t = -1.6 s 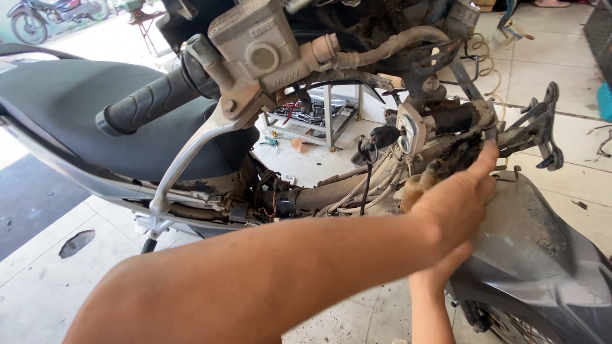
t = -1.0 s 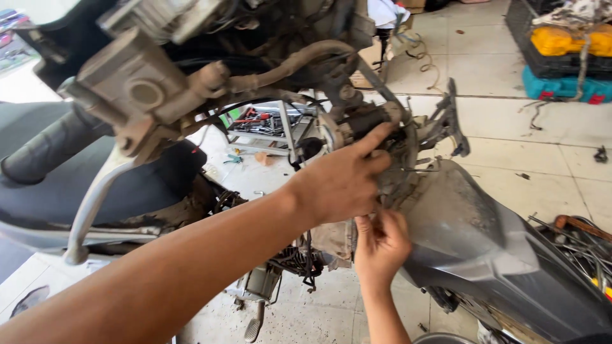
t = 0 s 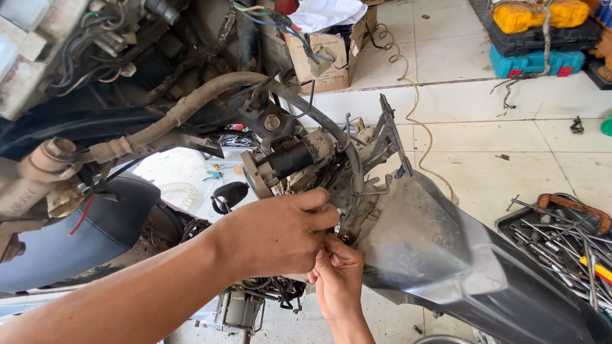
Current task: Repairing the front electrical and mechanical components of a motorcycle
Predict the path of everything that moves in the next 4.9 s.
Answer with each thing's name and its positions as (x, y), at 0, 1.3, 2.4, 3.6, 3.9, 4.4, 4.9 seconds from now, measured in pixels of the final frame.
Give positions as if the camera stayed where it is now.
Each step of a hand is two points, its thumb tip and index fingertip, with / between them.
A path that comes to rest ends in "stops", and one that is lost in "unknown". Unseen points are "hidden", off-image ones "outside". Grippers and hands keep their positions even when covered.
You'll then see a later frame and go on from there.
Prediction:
wiring harness with tan connector boot: hidden hidden (313, 244) (297, 229) stops
left hand: (292, 245)/(284, 248) (291, 234)/(291, 228) (294, 228)/(303, 222) (176, 213)/(187, 194) (214, 186)/(228, 219) (201, 195)/(225, 207) (279, 241)/(265, 214)
right hand: (315, 251)/(311, 250) (300, 248)/(308, 235) (311, 245)/(312, 243) (328, 256)/(337, 238) (325, 258)/(326, 248) (318, 236)/(324, 224) (294, 207)/(285, 193)

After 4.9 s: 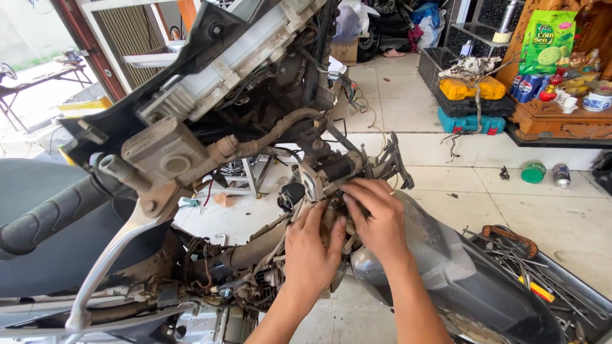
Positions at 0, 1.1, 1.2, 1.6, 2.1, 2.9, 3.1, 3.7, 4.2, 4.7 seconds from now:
wiring harness with tan connector boot: (335, 226) (333, 228) (332, 227) (333, 228) (334, 227) (366, 233) (368, 232) (348, 235) (340, 233) (344, 244)
left hand: (340, 221)/(325, 204) (342, 224)/(339, 211) (339, 220)/(338, 211) (336, 225)/(336, 207) (340, 224)/(339, 207) (377, 240)/(365, 221) (377, 238)/(365, 218) (277, 289)/(279, 289) (185, 306)/(189, 299) (158, 343)/(160, 330)
right hand: (347, 199)/(344, 187) (348, 205)/(352, 204) (349, 208)/(351, 204) (351, 206)/(352, 204) (355, 208)/(359, 203) (357, 191)/(359, 177) (357, 194)/(358, 182) (353, 196)/(355, 188) (343, 183)/(342, 176) (370, 225)/(349, 194)

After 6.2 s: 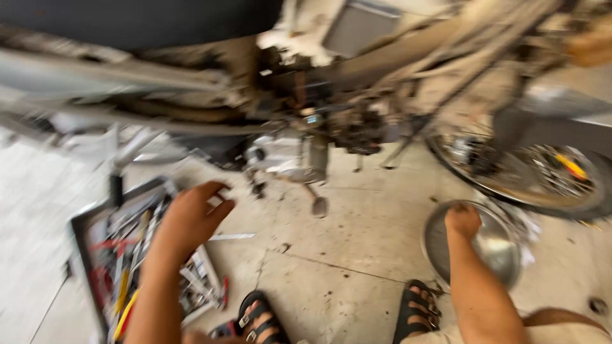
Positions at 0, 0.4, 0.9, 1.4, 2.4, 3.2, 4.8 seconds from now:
round steel basin: (473, 246) (451, 255) (395, 225) (296, 189) (303, 169) stops
cordless impact wrench: hidden hidden outside outside outside outside (246, 293)
left hand: (230, 207)/(228, 194) (261, 212)/(260, 198) (237, 220)/(234, 204) (162, 252)/(163, 231) (88, 297)/(77, 287) outside outside
right hand: (456, 205)/(459, 208) (466, 293)/(457, 298) (402, 264)/(399, 266) (313, 213)/(317, 215) (259, 296)/(250, 285) (304, 273)/(292, 265) (259, 318)/(243, 311)

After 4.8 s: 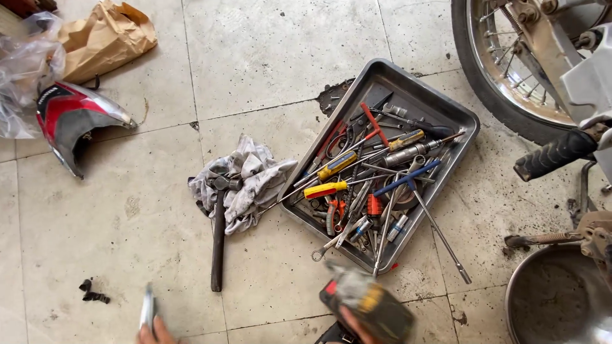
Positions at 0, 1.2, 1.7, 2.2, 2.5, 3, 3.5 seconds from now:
cordless impact wrench: (366, 301) hidden (347, 308) (338, 306) (337, 298) (341, 308) (338, 309)
blue T-handle wrench: (408, 179) (408, 179) (408, 179) (408, 179) (408, 179) (408, 201) (414, 199)
steel extension bit: hidden hidden (326, 243) (317, 249) (315, 243) (350, 265) (353, 261)
left hand: (192, 320)/(166, 301) (316, 202)/(312, 209) (332, 240)/(341, 252) (324, 255)/(334, 262) (322, 248)/(332, 260) (360, 275)/(363, 284) (362, 271)/(360, 286)

